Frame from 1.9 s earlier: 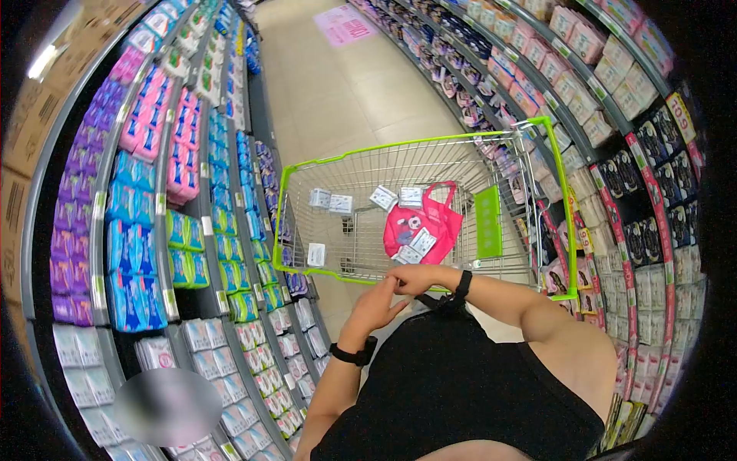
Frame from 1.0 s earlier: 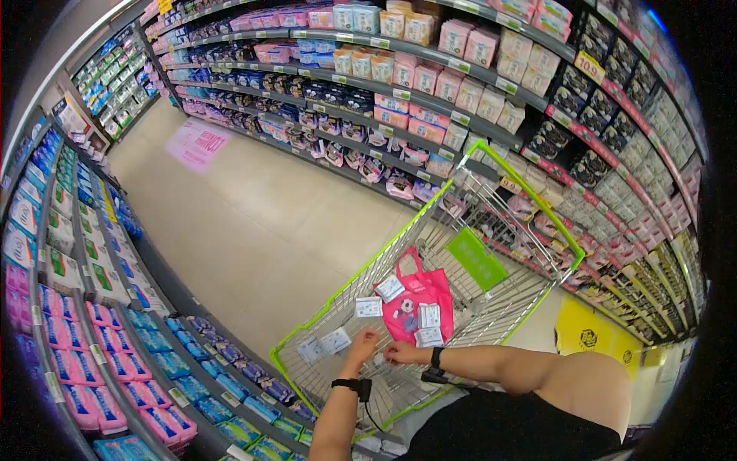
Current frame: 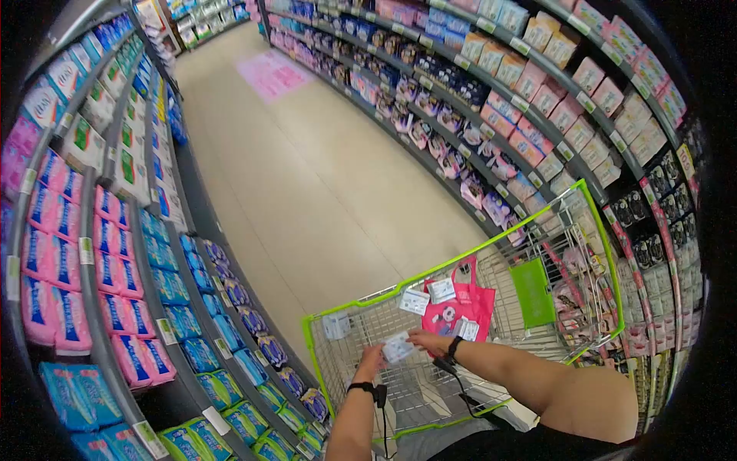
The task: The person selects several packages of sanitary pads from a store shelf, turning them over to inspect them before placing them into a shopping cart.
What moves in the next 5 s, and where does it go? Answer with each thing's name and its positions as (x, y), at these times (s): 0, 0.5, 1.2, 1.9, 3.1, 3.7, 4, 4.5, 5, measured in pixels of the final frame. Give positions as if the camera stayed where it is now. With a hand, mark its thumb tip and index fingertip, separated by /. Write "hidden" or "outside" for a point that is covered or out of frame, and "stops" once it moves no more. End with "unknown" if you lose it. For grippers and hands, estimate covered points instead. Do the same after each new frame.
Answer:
white pad pack with pink circle: (398, 347) (464, 358) outside hidden hidden hidden hidden hidden hidden
left hand: (384, 344)/(381, 347) (457, 378)/(456, 370) outside unknown
right hand: (405, 339)/(404, 337) (456, 355)/(443, 349) outside unknown

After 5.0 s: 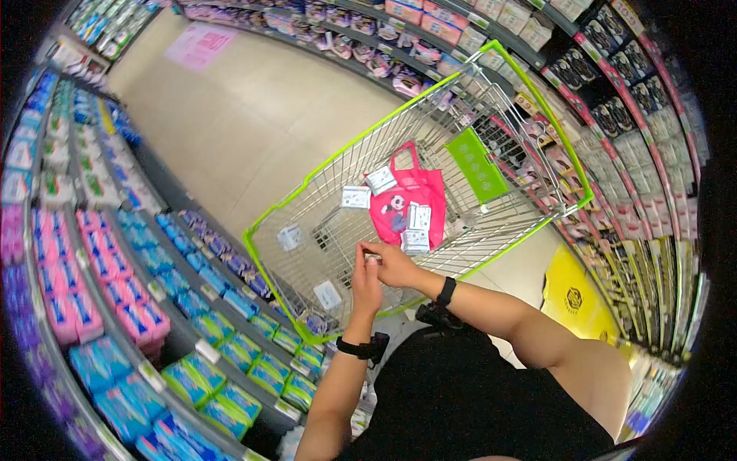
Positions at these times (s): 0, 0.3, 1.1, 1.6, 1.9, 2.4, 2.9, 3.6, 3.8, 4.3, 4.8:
white pad pack with yellow circle: (290, 237) (290, 237) (323, 221) (342, 246) (345, 307) (385, 428) outside outside outside outside hidden
left hand: (370, 252)/(363, 238) (299, 226)/(300, 230) (330, 227)/(323, 226) (332, 253)/(325, 248) (349, 333)/(328, 328) (406, 447)/(385, 453) outside outside outside outside outside
right hand: (368, 264)/(360, 242) (313, 239)/(312, 234) (318, 224)/(332, 222) (350, 247)/(343, 241) (364, 306)/(341, 296) (387, 432)/(369, 433) outside outside outside outside outside

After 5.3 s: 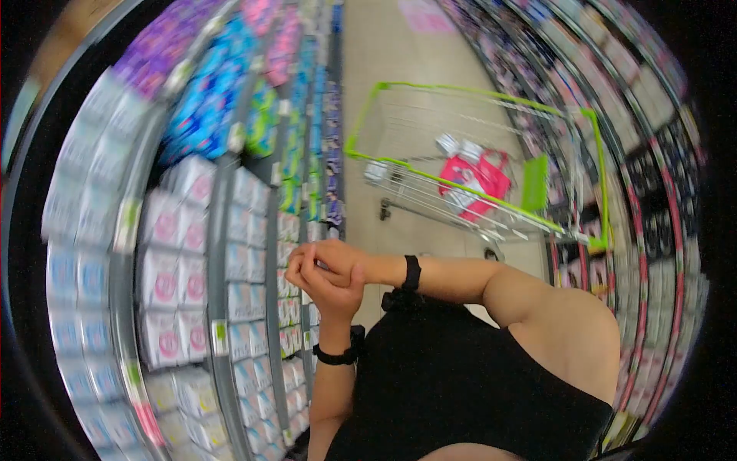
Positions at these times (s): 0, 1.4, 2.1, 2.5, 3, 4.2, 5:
white pad pack with yellow circle: (457, 201) (462, 172) (460, 164) (471, 120) (520, 249) outside outside
left hand: (361, 265)/(309, 247) (465, 157)/(462, 168) (463, 163)/(454, 176) (464, 119)/(474, 137) (510, 225)/(516, 230) outside outside
right hand: (307, 274)/(297, 263) (471, 181)/(471, 188) (467, 167)/(467, 175) (479, 134)/(487, 131) (521, 248)/(530, 247) outside outside

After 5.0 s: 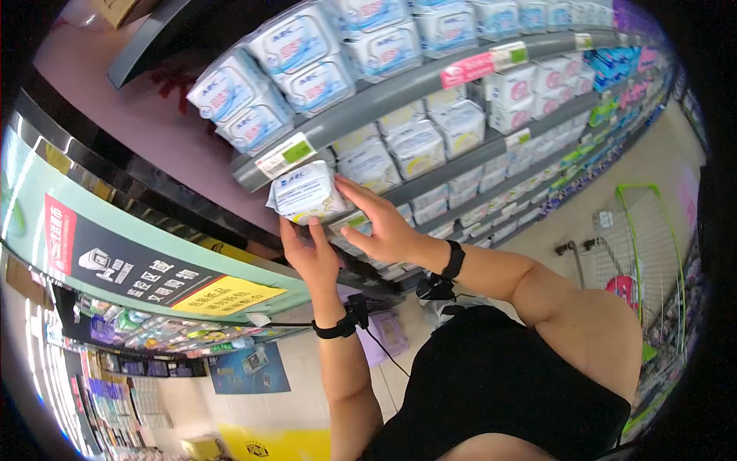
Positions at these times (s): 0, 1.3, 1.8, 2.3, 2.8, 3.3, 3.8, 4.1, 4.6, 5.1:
left hand: (315, 217)/(292, 203) (307, 200)/(287, 190) (413, 261)/(383, 240) (568, 311)/(577, 297) (646, 329)/(653, 321) (657, 334)/(662, 329) (661, 256)/(662, 252) (660, 225)/(662, 222) (658, 225)/(658, 222) (651, 266)/(650, 262)
right hand: (347, 229)/(340, 182) (352, 237)/(355, 184) (460, 420)/(405, 376) (626, 425)/(632, 382) unknown

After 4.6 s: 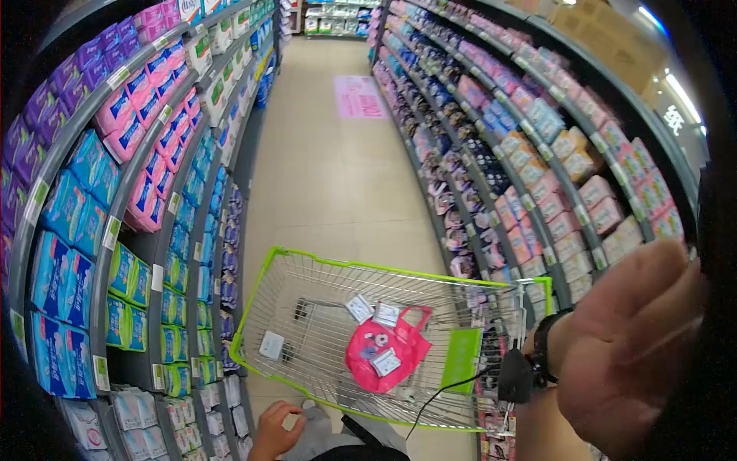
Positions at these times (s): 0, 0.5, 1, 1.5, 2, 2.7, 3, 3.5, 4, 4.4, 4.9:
white pad pack with yellow circle: (386, 363) (383, 360) (366, 357) (302, 425) hidden hidden hidden hidden hidden hidden hidden
left hand: (303, 418)/(299, 411) (357, 410)/(351, 404) (351, 422)/(345, 416) outside unknown
right hand: (652, 340)/(665, 304) (378, 350)/(390, 338) (364, 349)/(365, 351) (311, 414)/(280, 415) outside unknown

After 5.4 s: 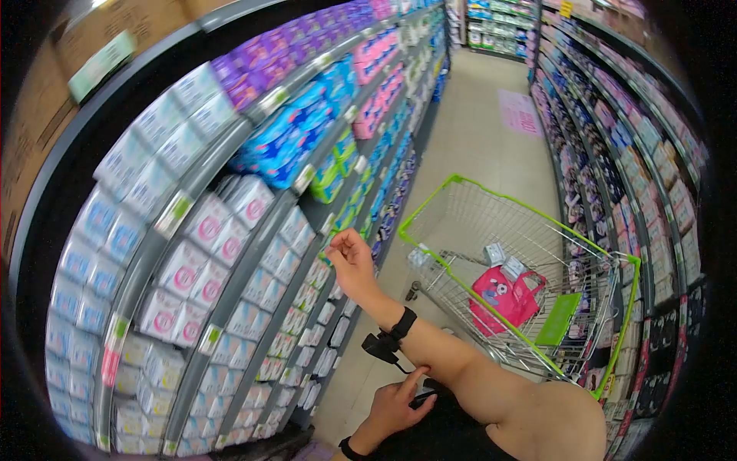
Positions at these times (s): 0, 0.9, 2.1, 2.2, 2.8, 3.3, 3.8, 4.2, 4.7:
white pad pack with yellow circle: (514, 269) (514, 269) (513, 274) (511, 280) (457, 300) (291, 448) (262, 458) (166, 421) (128, 401)
left hand: (434, 396)/(421, 361) (541, 263)/(536, 250) (500, 243)/(497, 247) (492, 247)/(490, 249) (430, 325)/(407, 303) (311, 450)/(280, 446) (264, 455)/(253, 455) (181, 434)/(165, 433) (155, 408)/(132, 409)
right hand: (328, 246)/(334, 246) (505, 238)/(506, 241) (506, 265)/(512, 273) (505, 271)/(512, 277) (464, 282)/(449, 298) (308, 450)/(295, 433) (284, 460)/(263, 438) (186, 420)/(168, 391) (129, 394)/(115, 369)

